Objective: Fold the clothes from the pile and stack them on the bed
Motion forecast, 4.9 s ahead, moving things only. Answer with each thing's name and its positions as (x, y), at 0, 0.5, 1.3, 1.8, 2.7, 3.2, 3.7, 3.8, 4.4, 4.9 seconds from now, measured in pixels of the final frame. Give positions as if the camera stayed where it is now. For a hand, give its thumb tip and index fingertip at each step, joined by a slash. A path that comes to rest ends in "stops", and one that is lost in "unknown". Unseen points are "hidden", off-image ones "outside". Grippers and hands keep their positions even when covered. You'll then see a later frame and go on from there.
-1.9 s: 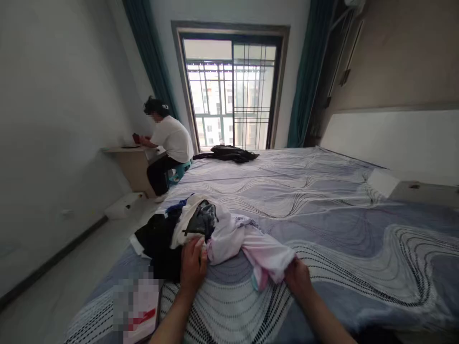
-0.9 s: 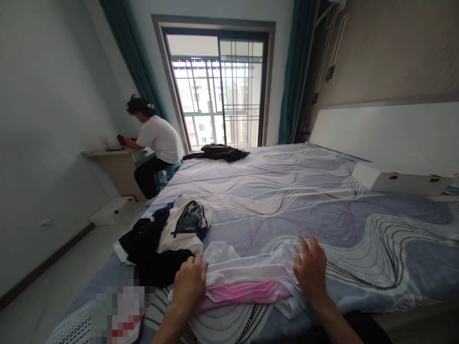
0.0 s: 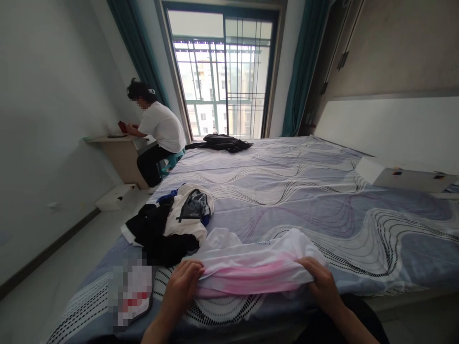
white and pink printed T-shirt: (251, 266) (256, 293) (246, 294) (249, 290) (256, 288) (242, 283) (257, 262) (256, 259) (252, 247) (251, 230)
right hand: (305, 277)/(291, 268) (314, 325)/(299, 307) (255, 264)/(257, 266) (254, 271)/(251, 266) (306, 243)/(297, 230) (283, 236)/(284, 236) (298, 208)/(298, 210) (296, 207)/(297, 208) (289, 201)/(291, 203) (281, 184)/(285, 185)

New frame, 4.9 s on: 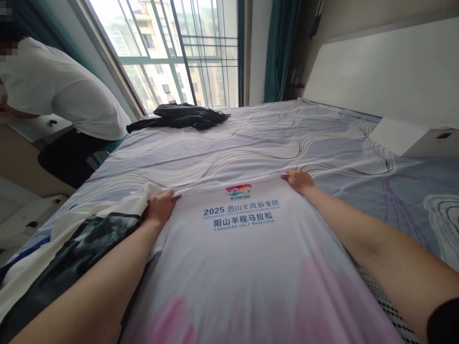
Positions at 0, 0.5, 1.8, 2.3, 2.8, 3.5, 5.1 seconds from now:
white and pink printed T-shirt: (247, 272) (242, 279) outside outside outside (252, 309) (260, 280)
left hand: (181, 196)/(174, 199) (234, 228)/(236, 210) unknown
right hand: (284, 176)/(288, 177) (240, 225)/(238, 207) outside outside outside (261, 239)/(261, 217) (333, 188)/(336, 186)

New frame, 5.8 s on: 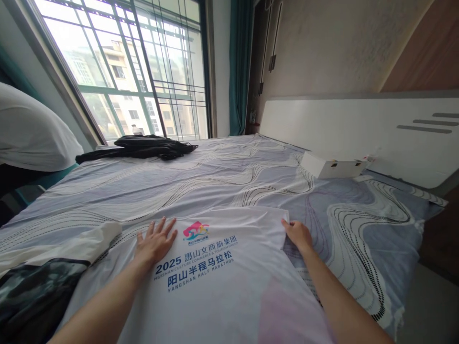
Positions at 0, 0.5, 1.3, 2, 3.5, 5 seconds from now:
white and pink printed T-shirt: (212, 301) (228, 292) (223, 299) (215, 306) (216, 312) (201, 334)
pile of black, cream and blue clothes: (43, 287) (43, 287) (43, 287) (43, 287) (43, 287) outside
left hand: (175, 230)/(174, 218) (250, 208)/(249, 199) (240, 194)/(239, 207) (246, 212)/(237, 218) (248, 224)/(246, 216) outside
right hand: (283, 219)/(287, 225) (275, 229)/(277, 224) (239, 268)/(232, 249) (272, 251)/(265, 244) (248, 246)/(246, 229) (239, 255)/(239, 236)

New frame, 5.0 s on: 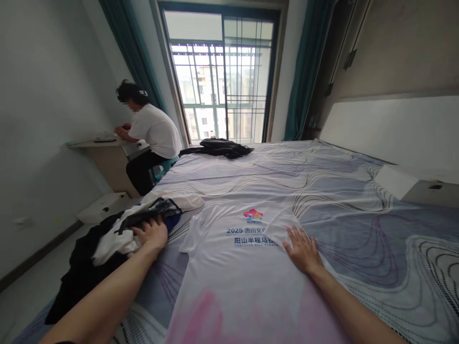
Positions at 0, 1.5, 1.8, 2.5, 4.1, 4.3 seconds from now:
white and pink printed T-shirt: (251, 282) (244, 273) (242, 271) (246, 276) (251, 254) (252, 257)
pile of black, cream and blue clothes: (118, 244) (135, 233) stops
right hand: (287, 242)/(289, 227) (258, 232)/(264, 220) (259, 232)/(263, 220) (259, 232)/(264, 220) (276, 189)/(282, 190) (275, 187)/(279, 188)

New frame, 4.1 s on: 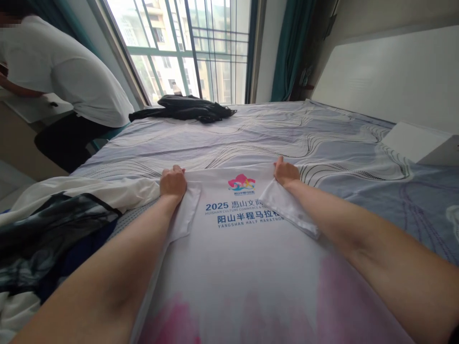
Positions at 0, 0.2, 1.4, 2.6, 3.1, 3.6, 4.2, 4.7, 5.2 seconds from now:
white and pink printed T-shirt: (244, 263) (245, 265) outside outside outside outside outside (254, 294) (264, 315)
left hand: (184, 172)/(179, 173) (183, 170)/(178, 172) outside unknown
right hand: (274, 163)/(279, 164) (270, 160)/(275, 161) (321, 328)/(307, 281) unknown

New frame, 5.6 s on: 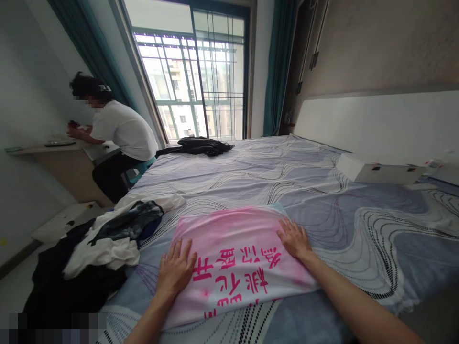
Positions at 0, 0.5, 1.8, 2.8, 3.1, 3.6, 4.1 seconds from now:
white and pink printed T-shirt: (240, 260) (238, 260) (228, 301) (226, 268) (228, 269) (229, 267) (231, 266)
left hand: (193, 253)/(190, 239) (183, 325)/(203, 300) unknown
right hand: (279, 231)/(280, 219) (273, 317)/(247, 292) (328, 287)/(322, 287) (276, 226)/(276, 218) (223, 259)/(224, 242) (281, 237)/(284, 226) (189, 279)/(197, 251)

